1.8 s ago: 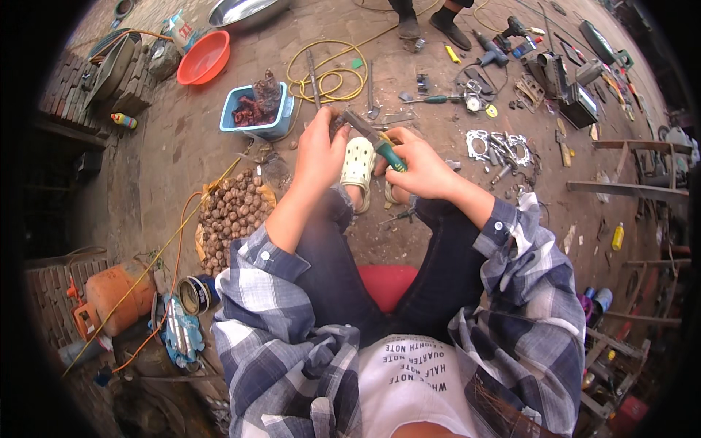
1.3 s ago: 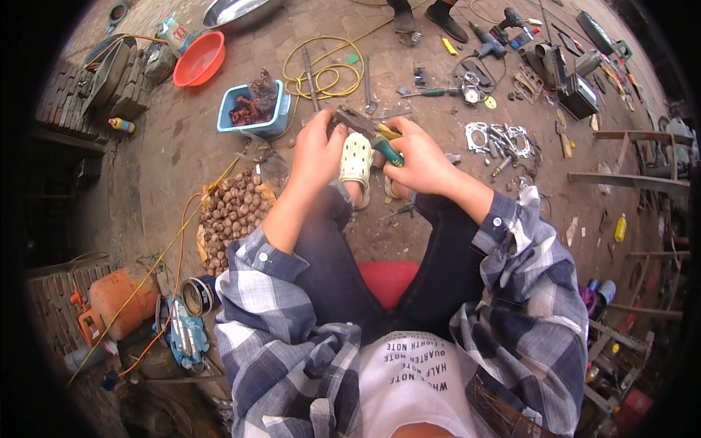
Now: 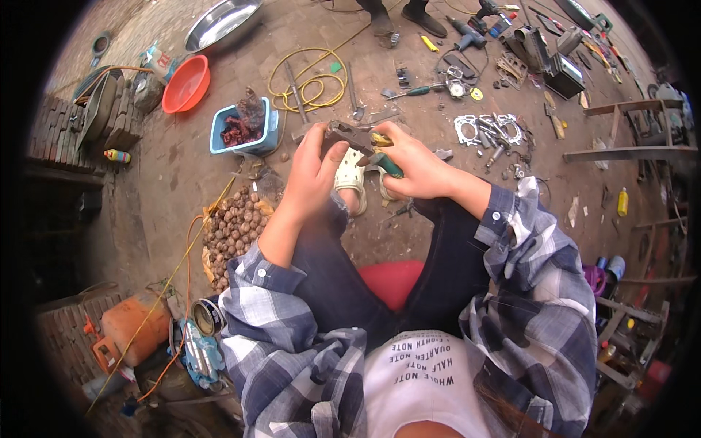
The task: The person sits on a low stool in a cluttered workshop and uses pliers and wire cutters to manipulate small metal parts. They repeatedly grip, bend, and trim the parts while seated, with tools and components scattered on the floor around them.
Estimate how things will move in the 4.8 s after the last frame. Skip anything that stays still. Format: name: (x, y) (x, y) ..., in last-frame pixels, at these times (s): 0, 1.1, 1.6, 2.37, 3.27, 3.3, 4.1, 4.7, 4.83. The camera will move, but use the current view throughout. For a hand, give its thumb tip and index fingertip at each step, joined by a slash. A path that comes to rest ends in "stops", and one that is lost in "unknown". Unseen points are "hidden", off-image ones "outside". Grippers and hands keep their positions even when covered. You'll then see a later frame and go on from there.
green and yellow handled pliers: (368, 147) (365, 146) (377, 172) (374, 160) (486, 107) (502, 116) (467, 257) hidden hidden
small rusty metal part: (331, 136) (333, 133) (339, 162) (336, 150) (323, 137) (325, 139) (324, 133) hidden hidden
left hand: (346, 146)/(335, 130) (357, 146)/(330, 127) (366, 177)/(359, 158) (366, 165)/(336, 144) (320, 126)/(335, 125) (323, 125)/(336, 126) (324, 120)/(332, 122) (326, 117)/(333, 121) (328, 116)/(335, 121)
right hand: (386, 178)/(375, 162) (380, 179)/(382, 170) (394, 201)/(395, 191) (393, 195)/(384, 194) (486, 92)/(471, 91) (499, 101)/(485, 100) (445, 244)/(461, 238) (442, 225)/(455, 225) (440, 223)/(449, 223)

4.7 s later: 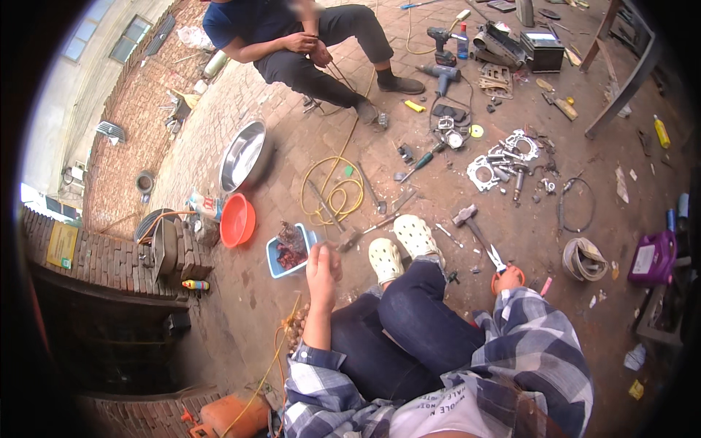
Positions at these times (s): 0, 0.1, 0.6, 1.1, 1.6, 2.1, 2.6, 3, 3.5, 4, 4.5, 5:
orange-handled scissors: (502, 268) (497, 270) (453, 199) (335, 236) (340, 251) (339, 249) (342, 254) (338, 246) (338, 245) (336, 244) (343, 249) (336, 240)
small rusty metal part: hidden hidden hidden (300, 251) (309, 262) (318, 261) (320, 262) (316, 261) (314, 260) (316, 259) (315, 264) (314, 255)
left hand: (324, 246)/(333, 245) (325, 245)/(333, 245) (324, 238)/(333, 235) (305, 259)/(300, 244) (317, 258)/(304, 252) (323, 260)/(320, 247) (325, 261)/(323, 253) (320, 259)/(317, 246) (320, 257)/(311, 247) (322, 257)/(315, 246) (320, 261)/(317, 257) (312, 257)/(312, 242)
right hand: (497, 274)/(510, 268) (492, 274)/(501, 270) (438, 217)/(455, 210) (338, 262)/(348, 230) (346, 279)/(351, 240) (350, 272)/(348, 232) (348, 283)/(355, 244) (346, 272)/(346, 230) (348, 269)/(350, 227) (348, 265)/(346, 226) (351, 269)/(360, 234) (345, 262)/(349, 223)

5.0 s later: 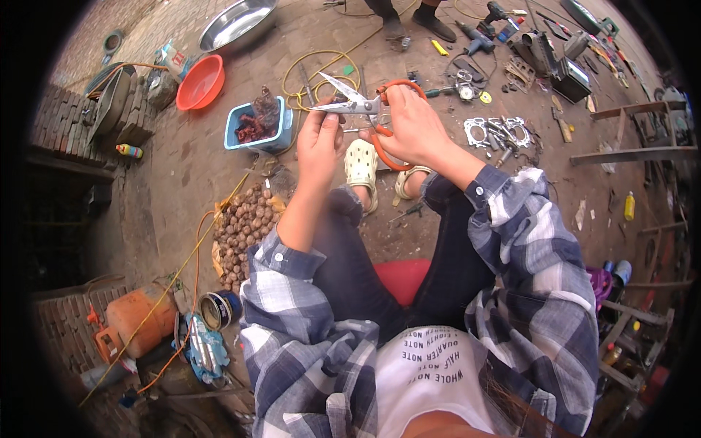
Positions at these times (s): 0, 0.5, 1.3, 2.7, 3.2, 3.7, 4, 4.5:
small rusty metal part: (332, 114) (338, 120) (334, 129) (324, 118) stops
left hand: (331, 114)/(335, 99) (334, 113)/(344, 116) (327, 112)/(338, 110) (334, 109)/(339, 112) (336, 113)/(339, 108) (337, 114)/(340, 111) (336, 111)/(337, 109) (332, 114)/(331, 97)
right hand: (364, 134)/(387, 97) (364, 135)/(388, 102) (362, 136)/(383, 101) (358, 143)/(384, 112) (358, 144)/(385, 114) (358, 145)/(386, 116) (359, 143)/(384, 111) (362, 135)/(385, 100)

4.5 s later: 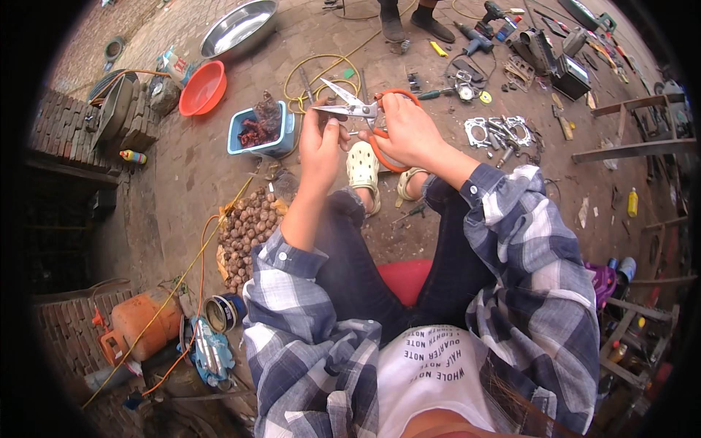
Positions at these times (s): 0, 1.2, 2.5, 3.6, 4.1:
left hand: (332, 118)/(331, 100) (329, 114)/(339, 113) (330, 120)/(331, 102) (335, 115)/(331, 104) (332, 116)/(331, 108)
right hand: (362, 137)/(384, 102) (363, 141)/(385, 108) (362, 139)/(385, 107) (362, 139)/(385, 107) (362, 144)/(387, 117)

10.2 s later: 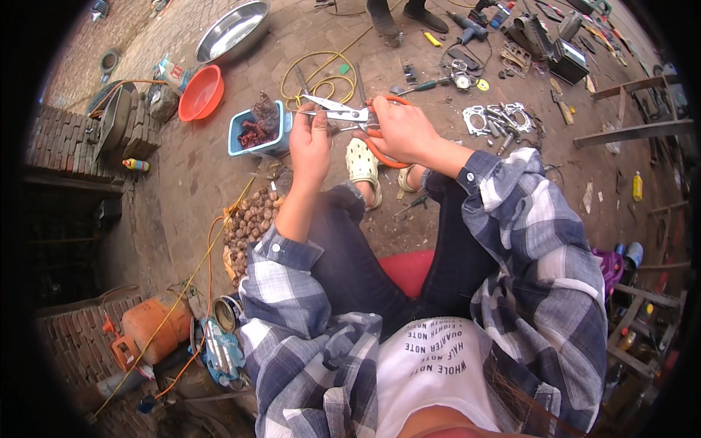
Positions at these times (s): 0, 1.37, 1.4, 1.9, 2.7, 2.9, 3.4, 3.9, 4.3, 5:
left hand: (320, 109)/(320, 104) (333, 113)/(328, 106) (333, 113)/(328, 106) (326, 115)/(322, 103) (330, 111)/(327, 103) stops

